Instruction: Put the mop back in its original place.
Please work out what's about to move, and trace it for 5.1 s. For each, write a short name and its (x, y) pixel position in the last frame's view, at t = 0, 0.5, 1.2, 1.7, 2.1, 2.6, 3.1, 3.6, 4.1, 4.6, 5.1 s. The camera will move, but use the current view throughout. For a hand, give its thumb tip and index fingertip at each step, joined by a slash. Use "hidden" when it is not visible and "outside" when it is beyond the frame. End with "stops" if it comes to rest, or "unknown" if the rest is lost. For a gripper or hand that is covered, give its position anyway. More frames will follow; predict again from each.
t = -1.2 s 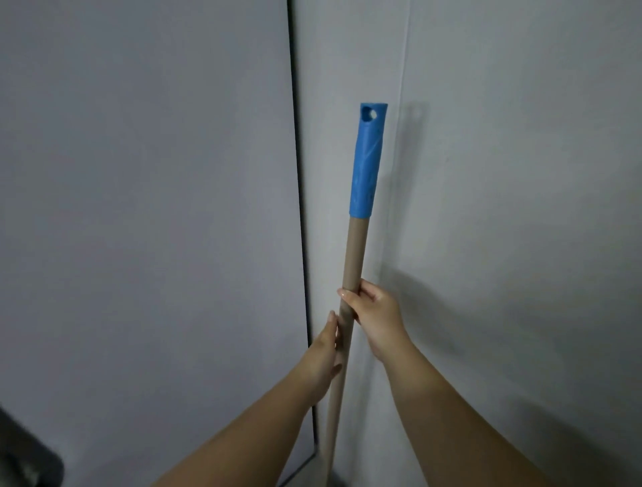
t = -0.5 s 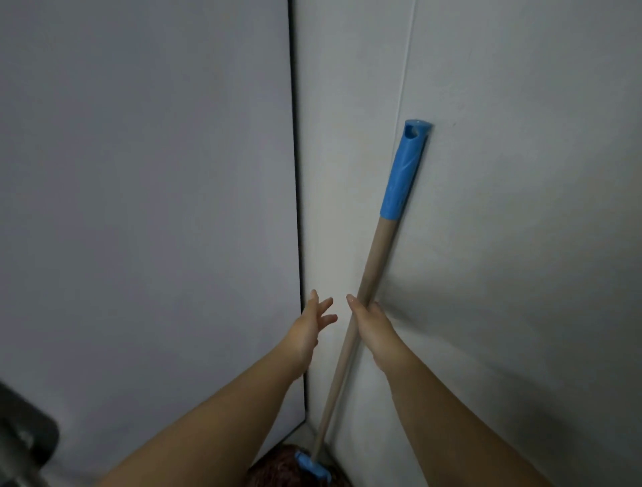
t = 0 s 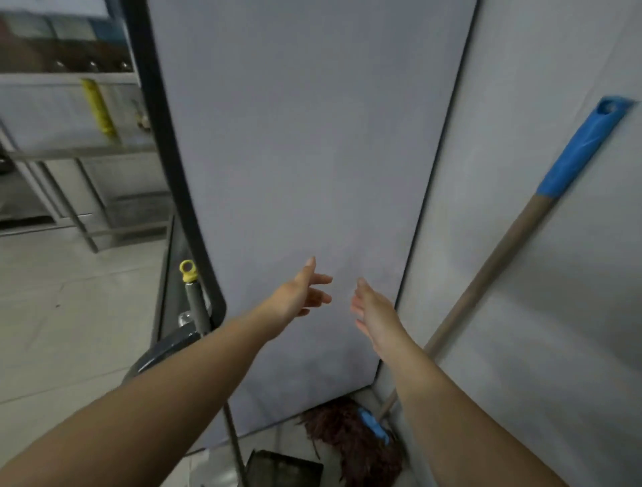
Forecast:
gray broom with yellow hanging loop: (208, 341) (208, 341) (208, 341) (208, 341) (169, 430) (207, 426) (204, 430) (211, 442) (229, 412) (230, 432) (263, 426)
gray long-handled dustpan: (284, 470) (284, 470) outside outside outside outside outside (248, 486) outside outside outside
left hand: (308, 256)/(333, 278) (132, 411)/(166, 429) outside outside (122, 374)/(114, 370) (163, 380)/(153, 372) (190, 387)/(186, 372) (204, 386)/(195, 373) (214, 358)/(208, 349) (230, 378)/(220, 368) (265, 368)/(257, 356)
right hand: (356, 280)/(345, 299) (176, 446)/(175, 480) outside outside outside (225, 435)/(214, 457) (236, 391)/(248, 400) (260, 365)/(274, 370) (276, 362)/(288, 358) (275, 362)/(292, 357) (286, 400)/(286, 381)

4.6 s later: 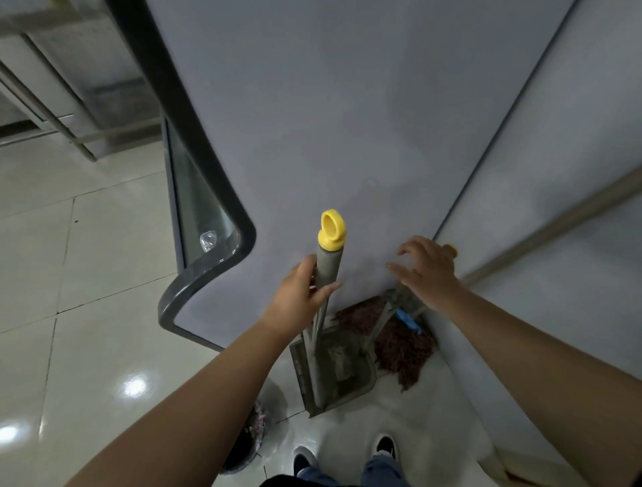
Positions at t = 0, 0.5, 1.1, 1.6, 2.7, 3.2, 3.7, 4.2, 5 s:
gray broom with yellow hanging loop: (320, 319) (371, 324) (399, 320) (395, 322) (387, 315) (396, 309) (404, 301) (400, 304) (417, 303)
gray long-handled dustpan: (341, 365) (357, 379) (371, 373) (360, 375) (332, 363) (337, 353) (336, 339) (341, 343) (351, 398)
left hand: (335, 282)/(320, 268) (379, 276)/(364, 259) (405, 270)/(394, 257) (371, 263)/(382, 267) (380, 297)/(395, 307) (384, 293)/(400, 303) (391, 287)/(401, 295) (389, 294)/(400, 292) (354, 297)/(375, 309)
right hand: (383, 267)/(396, 259) (396, 307)/(391, 286) (374, 297)/(396, 270) (382, 297)/(403, 280) (378, 312)/(392, 291) (389, 304)/(403, 284) (401, 294)/(413, 276) (395, 300)/(409, 280) (389, 297)/(388, 305)

